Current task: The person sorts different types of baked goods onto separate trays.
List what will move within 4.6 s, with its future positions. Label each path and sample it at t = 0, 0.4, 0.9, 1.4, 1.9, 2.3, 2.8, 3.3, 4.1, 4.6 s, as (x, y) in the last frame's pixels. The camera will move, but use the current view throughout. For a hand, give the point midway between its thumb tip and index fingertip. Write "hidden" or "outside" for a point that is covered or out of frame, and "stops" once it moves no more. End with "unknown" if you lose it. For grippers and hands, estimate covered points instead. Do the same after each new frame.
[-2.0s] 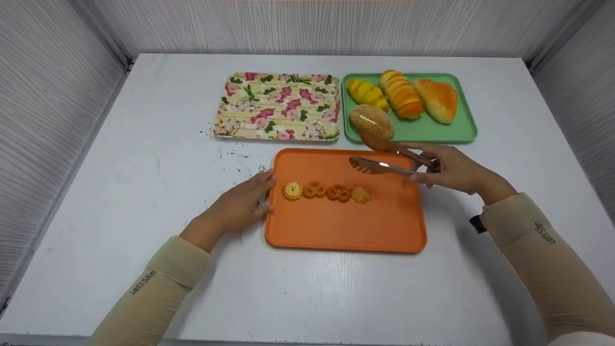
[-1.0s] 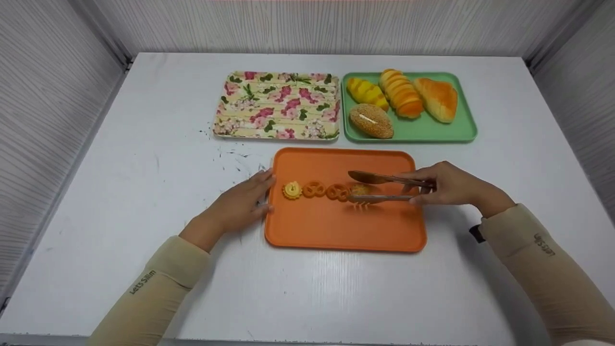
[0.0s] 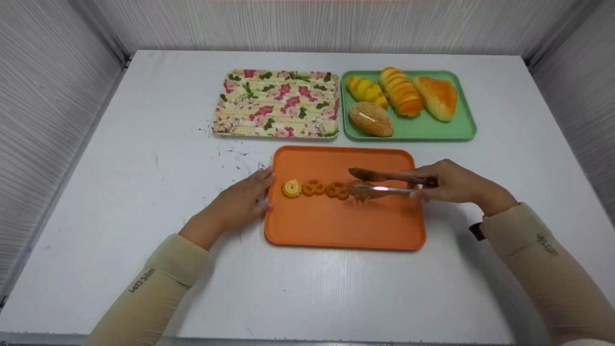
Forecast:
metal tongs: (399, 184) (399, 185) (398, 183) (389, 167) (371, 143) (358, 131) (353, 126) (352, 130) (360, 132) (367, 155)
flower-shaped cookie: (359, 192) (359, 192) (359, 190) (349, 174) (332, 146) (323, 128) (319, 122) (309, 121) stops
right hand: (399, 183) (400, 184) (399, 182) (391, 168) (371, 142) (357, 128) (348, 124) (347, 125) (360, 130) (363, 153)

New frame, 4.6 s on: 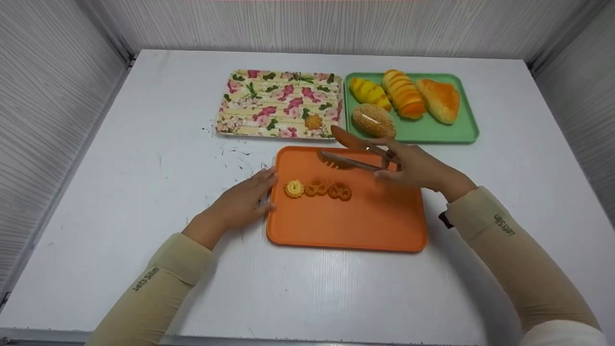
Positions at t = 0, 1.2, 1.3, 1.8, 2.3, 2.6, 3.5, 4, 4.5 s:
metal tongs: (370, 157) (377, 187) (377, 187) (377, 188) (377, 186) (377, 179) (355, 136) (350, 117) (348, 118)
pretzel-shaped cookie: (339, 191) (339, 191) (339, 191) (339, 191) (339, 189) (338, 182) (322, 128) (326, 112) (325, 112)
right hand: (366, 155) (371, 186) (371, 186) (372, 187) (373, 185) (373, 179) (350, 134) (347, 118) (344, 116)

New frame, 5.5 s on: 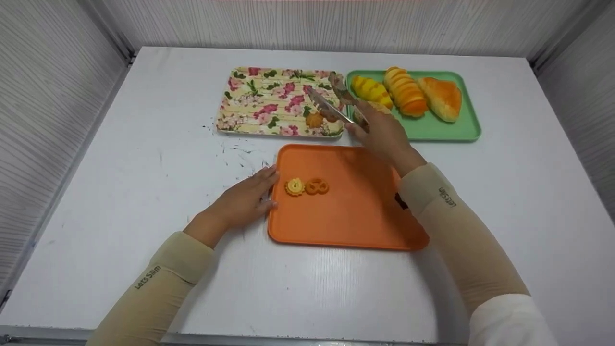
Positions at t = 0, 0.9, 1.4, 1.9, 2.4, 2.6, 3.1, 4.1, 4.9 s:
metal tongs: (348, 111) (352, 148) (354, 171) (354, 182) (353, 181) (351, 180) (350, 180) (351, 172) (353, 176)
right hand: (345, 108) (345, 142) (347, 167) (350, 178) (348, 178) (347, 177) (345, 178) (348, 171) (347, 173)

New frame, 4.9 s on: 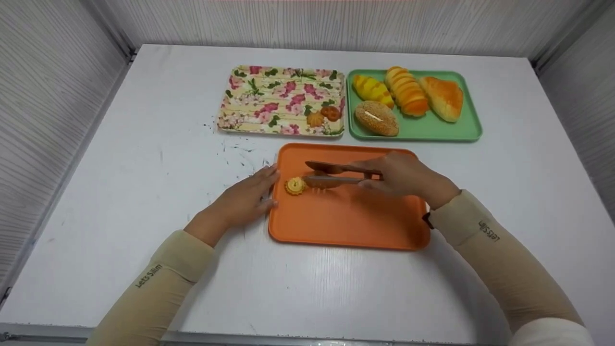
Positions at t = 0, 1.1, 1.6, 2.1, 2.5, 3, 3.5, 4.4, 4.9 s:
metal tongs: (354, 175) (340, 134) (331, 124) (323, 126) (321, 124) (322, 128) (329, 148) (333, 176) (331, 179)
pretzel-shaped cookie: (318, 180) (309, 128) (303, 119) (296, 123) stops
right hand: (348, 172) (335, 132) (325, 123) (314, 123) (315, 121) (320, 125) (324, 143) (327, 172) (324, 175)

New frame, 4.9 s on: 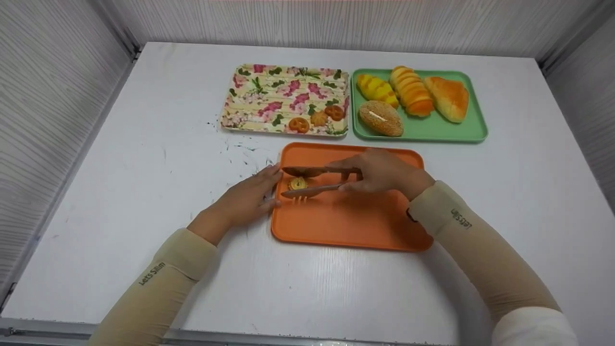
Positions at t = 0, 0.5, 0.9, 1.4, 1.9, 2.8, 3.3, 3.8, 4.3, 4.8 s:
metal tongs: (334, 179) (334, 178) (335, 172) (336, 150) (328, 124) (325, 114) (326, 115) (327, 110) (354, 96) (400, 91)
round yellow cookie: (298, 185) (297, 185) (297, 178) (300, 150) (299, 118) (304, 108) stops
right hand: (328, 175) (325, 175) (329, 169) (331, 147) (324, 124) (322, 111) (322, 111) (324, 107) (354, 94) (399, 87)

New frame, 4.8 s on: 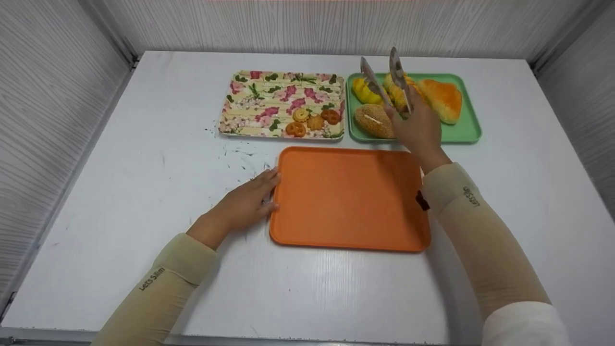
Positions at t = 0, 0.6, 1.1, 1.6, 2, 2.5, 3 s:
metal tongs: (394, 94) (433, 106) (451, 136) (463, 161) (466, 174) (465, 181) hidden
right hand: (392, 91) (431, 103) (447, 129) (459, 151) (462, 163) (461, 169) unknown

